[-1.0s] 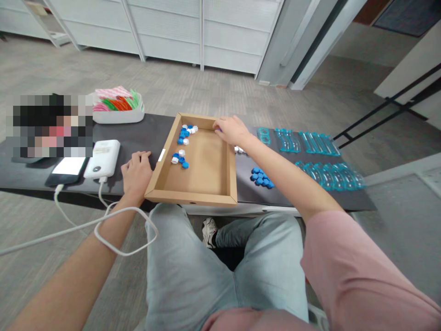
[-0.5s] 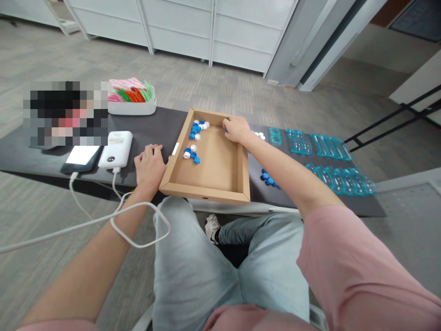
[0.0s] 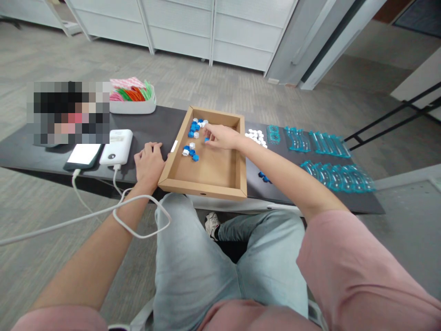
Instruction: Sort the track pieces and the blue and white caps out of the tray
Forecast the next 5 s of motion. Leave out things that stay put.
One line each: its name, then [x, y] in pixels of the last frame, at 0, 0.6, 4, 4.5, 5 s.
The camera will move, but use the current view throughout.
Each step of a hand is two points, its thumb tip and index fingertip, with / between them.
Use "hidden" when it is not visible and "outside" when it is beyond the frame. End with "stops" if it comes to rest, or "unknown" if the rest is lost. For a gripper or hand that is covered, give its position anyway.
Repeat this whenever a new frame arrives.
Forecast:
blue cap: [207, 140] [304, 154] hidden hidden hidden
left hand: [162, 154]/[161, 144] [163, 153]/[159, 145] [172, 152]/[164, 144] [164, 153]/[160, 144] [166, 153]/[163, 144]
right hand: [207, 144]/[202, 138] [298, 158]/[293, 149] [362, 247]/[301, 183] unknown

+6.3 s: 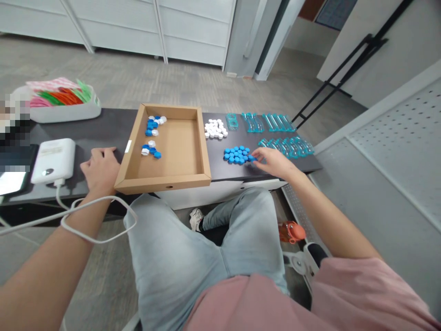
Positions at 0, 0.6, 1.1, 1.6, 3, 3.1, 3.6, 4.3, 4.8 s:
blue cap: [157, 155] [157, 155] [157, 155] [157, 155] [249, 163] [248, 164] hidden hidden hidden
blue cap: [152, 151] [152, 151] [152, 151] [152, 151] [152, 151] [152, 151] [152, 150] [247, 148] hidden

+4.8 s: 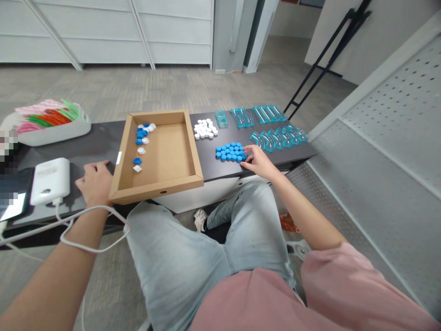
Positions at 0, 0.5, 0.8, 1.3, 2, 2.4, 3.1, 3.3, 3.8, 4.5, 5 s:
white cap: [137, 168] [137, 168] [136, 168] [146, 171] [219, 134] hidden hidden hidden hidden hidden hidden
blue cap: [137, 161] [137, 161] [137, 161] [137, 161] [137, 161] [137, 161] [152, 163] [200, 142] [247, 162] hidden hidden
white cap: [141, 150] [141, 150] [141, 150] [141, 150] [141, 150] [141, 150] [141, 150] [141, 150] [141, 150] [141, 150] [144, 168]
right hand: [240, 164]/[242, 151] [206, 156]/[205, 150] [143, 167]/[141, 165] [152, 171]/[149, 171] [223, 140]/[219, 130] [202, 133]/[198, 126] [156, 164]/[154, 161] [199, 147]/[196, 143] [245, 164]/[249, 161] [181, 150]/[181, 148] [147, 170]/[142, 170]

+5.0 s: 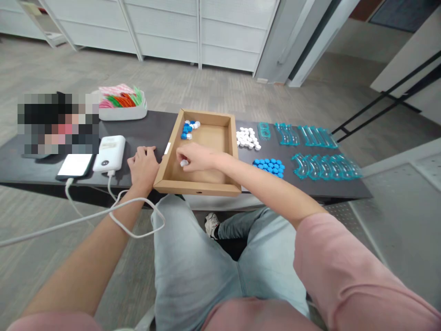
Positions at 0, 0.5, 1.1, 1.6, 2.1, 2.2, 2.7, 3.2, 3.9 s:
white cap: [184, 163] [265, 144] [255, 145] hidden hidden hidden hidden hidden hidden
white cap: [189, 136] [189, 136] [189, 136] [189, 136] [219, 140] [241, 134] [262, 145] hidden hidden
blue cap: [183, 137] [183, 137] [183, 137] [183, 137] [183, 137] [183, 137] [183, 137] [183, 137] [200, 156]
right hand: [186, 165]/[182, 164] [261, 145]/[265, 144] [250, 151]/[256, 141] [195, 139]/[193, 136] [216, 142]/[213, 143] [236, 137]/[237, 137] [261, 150]/[263, 145] [244, 139]/[242, 135] [201, 158]/[193, 156]

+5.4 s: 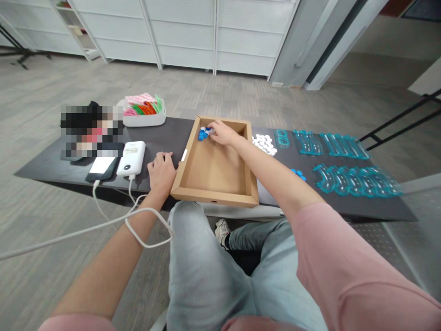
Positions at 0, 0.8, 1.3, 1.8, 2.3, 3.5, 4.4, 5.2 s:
white cap: [211, 131] [271, 146] [276, 156] [277, 157] hidden hidden hidden hidden
white cap: [211, 133] [211, 133] [211, 133] [211, 133] [240, 147] hidden hidden hidden
white cap: hidden [203, 144] [203, 144] [203, 144] [203, 144] [203, 144] [265, 153] hidden
right hand: [212, 137]/[207, 131] [261, 153]/[265, 147] [274, 160]/[279, 150] [222, 152]/[218, 148] [240, 153]/[236, 148] [205, 145]/[203, 144] [259, 158]/[257, 153] [197, 148]/[199, 150]

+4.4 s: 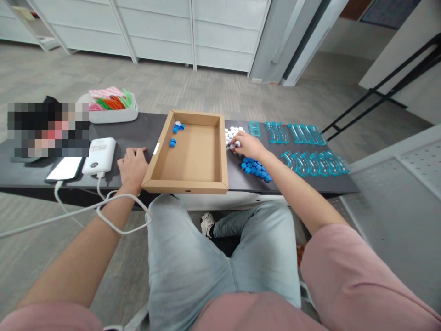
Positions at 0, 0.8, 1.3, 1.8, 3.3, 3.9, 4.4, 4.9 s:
blue cap: [174, 142] [173, 142] [225, 135] [243, 167] hidden hidden hidden hidden
blue cap: [172, 144] [172, 144] [172, 144] [172, 144] [253, 179] hidden hidden hidden
blue cap: [175, 131] [175, 131] [175, 131] [175, 131] [175, 131] [175, 131] [175, 132] [194, 133]
right hand: [234, 149]/[232, 144] [173, 142]/[175, 144] [221, 141]/[222, 134] [245, 173]/[238, 167] [249, 180]/[249, 180] [185, 136]/[180, 133] [181, 138]/[175, 133] [197, 138]/[194, 133]

